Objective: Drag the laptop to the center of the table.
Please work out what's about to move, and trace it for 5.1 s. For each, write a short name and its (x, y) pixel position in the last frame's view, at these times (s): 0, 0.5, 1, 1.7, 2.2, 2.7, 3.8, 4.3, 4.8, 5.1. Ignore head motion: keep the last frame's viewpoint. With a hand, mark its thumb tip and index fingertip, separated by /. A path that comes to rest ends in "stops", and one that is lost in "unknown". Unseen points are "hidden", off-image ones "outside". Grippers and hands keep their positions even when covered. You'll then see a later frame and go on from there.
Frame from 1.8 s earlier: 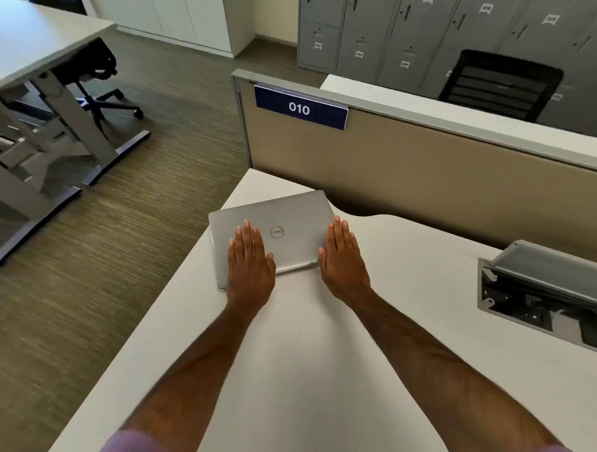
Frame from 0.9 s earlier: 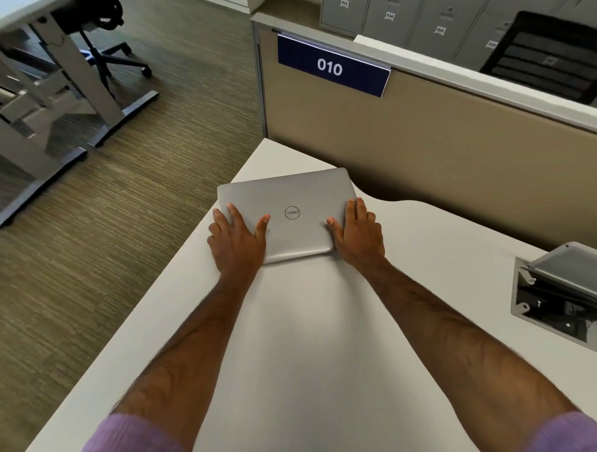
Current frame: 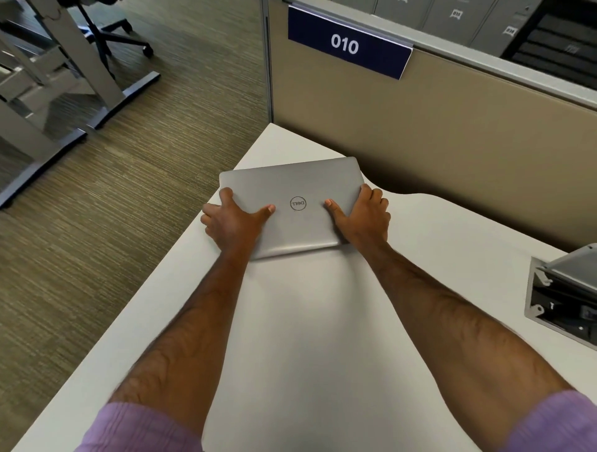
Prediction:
silver Dell laptop: (298, 205) (299, 204) (300, 206) (311, 227) (319, 260) (328, 297) (363, 386) (377, 421) (387, 443) (390, 450)
left hand: (275, 206)/(233, 195) (276, 205)/(229, 185) (275, 205)/(226, 184) (285, 228)/(231, 201) (291, 262)/(233, 230) (299, 303)/(240, 264) (334, 394)/(271, 339) (348, 430)/(282, 366) outside/(290, 380) outside/(293, 386)
right hand: (329, 200)/(363, 193) (330, 197)/(363, 187) (332, 198)/(361, 181) (346, 221)/(381, 197) (356, 254)/(392, 227) (368, 293)/(405, 262) (407, 387)/(447, 349) (424, 422)/(465, 382) (434, 449)/(477, 411) outside/(480, 422)

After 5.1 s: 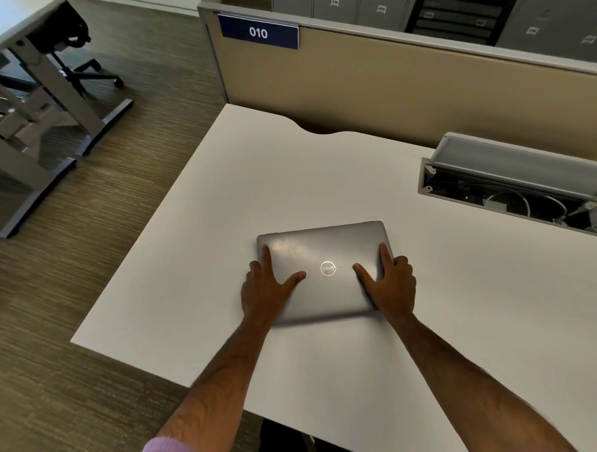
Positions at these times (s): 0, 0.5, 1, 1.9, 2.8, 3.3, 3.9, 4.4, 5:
silver Dell laptop: (327, 270) (327, 272) (327, 272) (327, 272) (339, 270) (355, 276) stops
left hand: (303, 271)/(262, 247) (302, 273)/(261, 248) (302, 273)/(261, 249) (296, 267)/(261, 248) (307, 259)/(278, 233) (324, 259)/(300, 230) (324, 262)/(300, 236) (322, 263)/(298, 239) (320, 265)/(297, 245)
right hand: (358, 266)/(384, 248) (357, 269)/(384, 253) (357, 270)/(384, 255) (353, 265)/(380, 249) (367, 270)/(401, 256) (384, 279)/(420, 272) (384, 282)/(419, 275) stops

